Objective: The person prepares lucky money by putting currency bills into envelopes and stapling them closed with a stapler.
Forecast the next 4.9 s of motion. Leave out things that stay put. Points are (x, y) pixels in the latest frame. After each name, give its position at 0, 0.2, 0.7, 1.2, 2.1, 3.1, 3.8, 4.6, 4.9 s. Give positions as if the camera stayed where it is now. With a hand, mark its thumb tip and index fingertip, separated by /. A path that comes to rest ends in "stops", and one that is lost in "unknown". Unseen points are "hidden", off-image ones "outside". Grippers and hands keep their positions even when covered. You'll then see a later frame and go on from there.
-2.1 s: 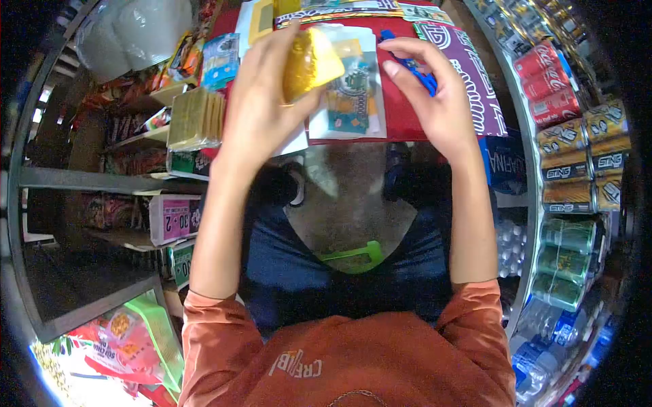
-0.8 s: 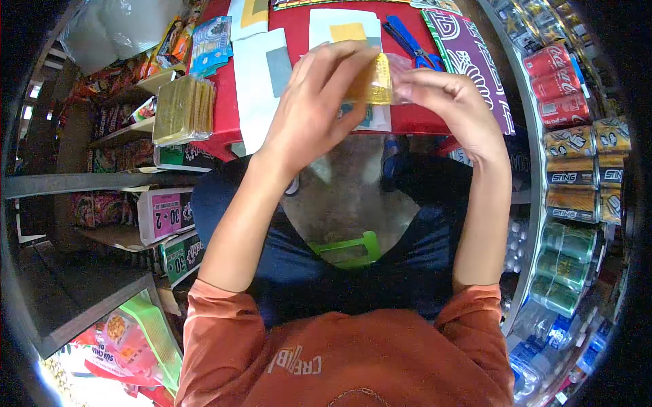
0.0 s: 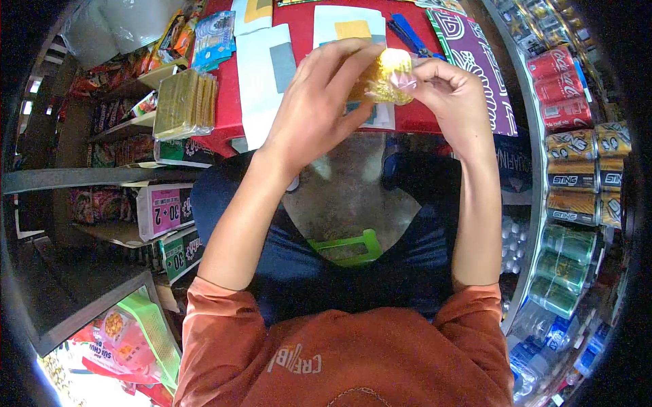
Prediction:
clear plastic pack of gold foil cards: (367, 81) (364, 80) (362, 84) (187, 77) (171, 101) stops
folded gold foil card: (391, 77) (389, 74) (388, 76) (437, 49) (423, 79) (400, 70) (379, 69) (367, 72) (380, 76)
left hand: (366, 103)/(383, 48) (366, 101)/(380, 46) (365, 103)/(381, 49) (202, 88)/(157, 57) (370, 33)/(409, 67) (346, 45)/(382, 62) (321, 42)/(358, 40) (314, 38)/(339, 48) (296, 46)/(334, 48)
right hand: (400, 78)/(401, 79) (407, 76)/(404, 73) (410, 73)/(410, 73) (478, 44)/(466, 47) (458, 55)/(445, 50) (449, 48)/(423, 36) (443, 53)/(428, 48) (423, 94)/(416, 32) (433, 109)/(424, 89)

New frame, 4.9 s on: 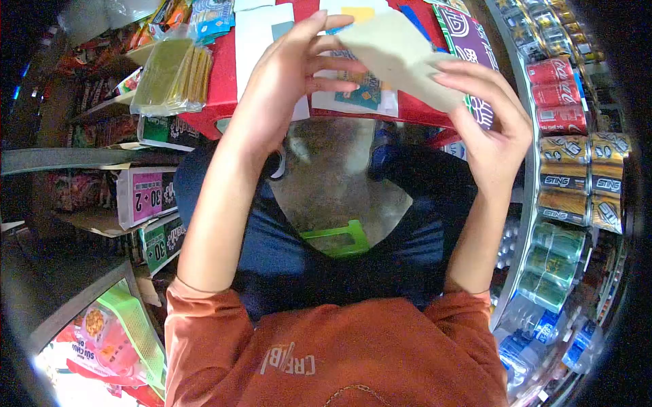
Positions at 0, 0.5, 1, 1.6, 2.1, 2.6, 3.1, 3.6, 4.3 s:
folded gold foil card: (401, 59) (428, 152) (378, 161) (366, 145) (366, 133) (361, 127) (349, 122) (350, 119) (351, 128)
fan of blue banknotes: (359, 81) (359, 81) (359, 81) (359, 70) (356, 65) stops
left hand: (319, 16)/(352, 27) (308, 137)/(330, 128) (311, 114)/(338, 115) (312, 102)/(349, 104) (311, 102)/(348, 106) (311, 107)/(346, 107) (301, 62)/(327, 49) (327, 80)/(325, 50) (328, 83)/(326, 50)
right hand: (451, 98)/(446, 77) (462, 186)/(461, 166) (409, 195)/(403, 179) (388, 183)/(383, 166) (384, 174)/(379, 156) (374, 153)/(368, 135) (369, 139)/(367, 123) (367, 138)/(367, 126) (371, 144)/(366, 131)

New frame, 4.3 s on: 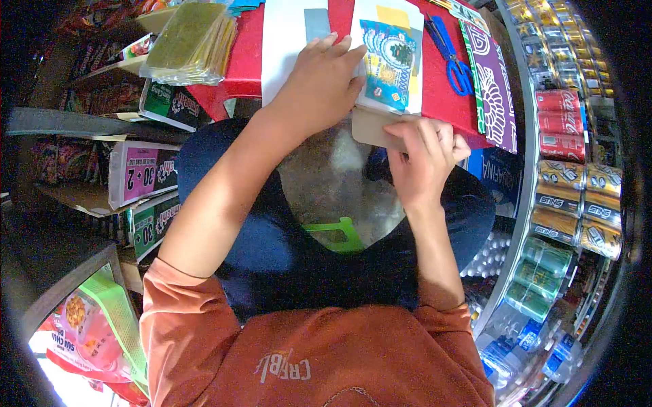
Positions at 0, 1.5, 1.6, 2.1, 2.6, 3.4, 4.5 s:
folded gold foil card: (377, 126) (378, 120) (378, 120) (382, 108) (378, 122) (378, 125) (383, 104)
left hand: (359, 78)/(362, 45) (376, 87)/(377, 48) (375, 88)/(377, 50) (374, 89)/(376, 51) (375, 101)/(374, 51) (377, 108)/(373, 55) (372, 84)/(374, 53)
right hand: (393, 145)/(393, 132) (402, 145)/(400, 128) (402, 146)/(402, 129) (410, 119)/(411, 107) (404, 144)/(400, 124) (402, 148)/(398, 129) (411, 118)/(410, 104)

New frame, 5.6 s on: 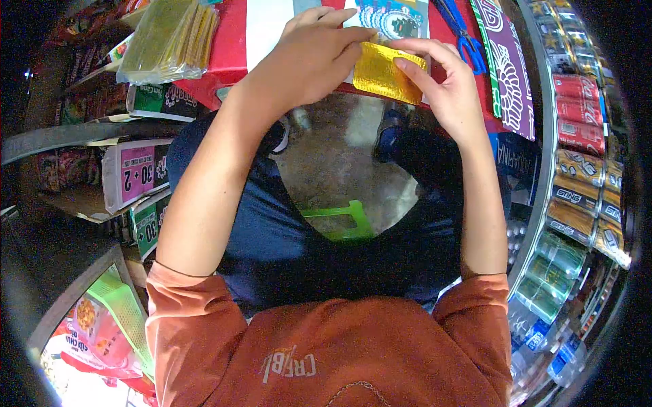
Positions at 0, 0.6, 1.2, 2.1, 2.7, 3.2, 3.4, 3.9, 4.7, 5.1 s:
folded gold foil card: (388, 73) (386, 76) (388, 73) (386, 68) (385, 69) (394, 64) (413, 53) (423, 66) (424, 81) (421, 82)
white paper envelope with yellow and grey patches: (388, 28) (388, 28) (388, 28) (388, 28) (388, 28) (388, 28) (398, 16) (398, 23) (394, 32) (394, 34)
fan of blue banknotes: (389, 28) (389, 28) (389, 28) (389, 28) (389, 28) (389, 28) (403, 19) (403, 25) (402, 35) (400, 35)
left hand: (355, 46)/(366, 26) (362, 59)/(372, 30) (388, 18)/outside (385, 15)/outside (384, 14)/outside outside (346, 11)/(361, 16) (393, 45)/(405, 61) (412, 64)/(416, 74) (410, 65)/(414, 74)
right hand: (406, 64)/(399, 46) (388, 103)/(386, 72) (388, 101)/(387, 73) (388, 96)/(390, 69) (399, 98)/(387, 68) (407, 81)/(401, 61) (426, 70)/(426, 53) (437, 80)/(431, 62) (463, 71)/(456, 71) (458, 76)/(453, 78)

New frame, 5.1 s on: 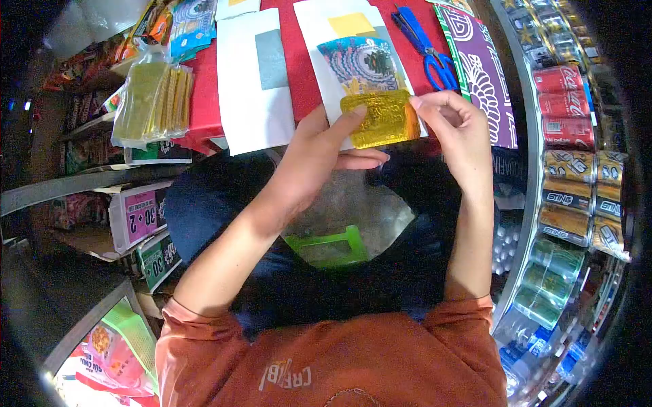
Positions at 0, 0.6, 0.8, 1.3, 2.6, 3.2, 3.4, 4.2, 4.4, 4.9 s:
blue stapler: (413, 31) (413, 31) (413, 31) (413, 31) (410, 22) (462, 156) (442, 176) (407, 154) (406, 144) (403, 138)
left hand: (362, 107)/(373, 111) (364, 107)/(374, 109) (361, 106)/(372, 110) (363, 107)/(372, 112) (361, 97)/(370, 101) (363, 102)/(370, 107) (365, 102)/(371, 107) (366, 106)/(375, 108) (374, 113)/(380, 115) (376, 118)/(380, 116)
right hand: (418, 103)/(415, 106) (415, 95)/(412, 98) (410, 99)/(405, 99) (403, 103)/(397, 110) (404, 24)/(426, 23) (482, 144)/(441, 142) (463, 159)/(423, 175) (419, 137)/(397, 147) (415, 130)/(397, 139) (410, 119)/(393, 130)

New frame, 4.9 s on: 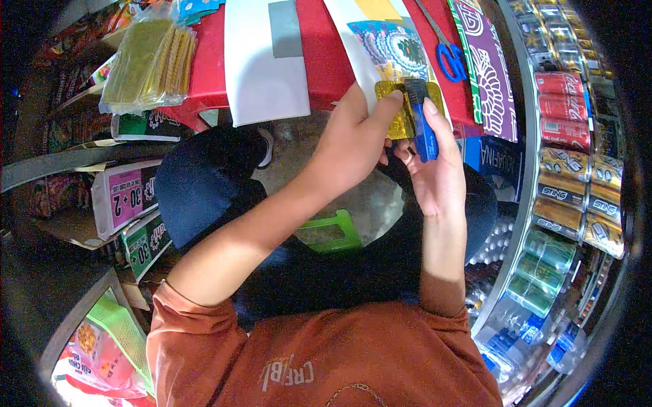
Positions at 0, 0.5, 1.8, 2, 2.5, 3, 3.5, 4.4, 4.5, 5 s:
folded gold foil card: (403, 109) (404, 123) stops
blue stapler: (421, 119) (420, 140) stops
left hand: (399, 96)/(398, 96) (420, 102)/(413, 112) (412, 104)/(410, 105) (412, 106)/(411, 105) (412, 106)/(411, 105) (411, 106)/(410, 110) (411, 106)/(410, 108) (412, 106)/(410, 102) stops
right hand: (432, 100)/(411, 111) (429, 116)/(409, 117) (424, 120)/(409, 116) (423, 120)/(408, 118) (421, 121)/(408, 122) (425, 120)/(408, 127) stops

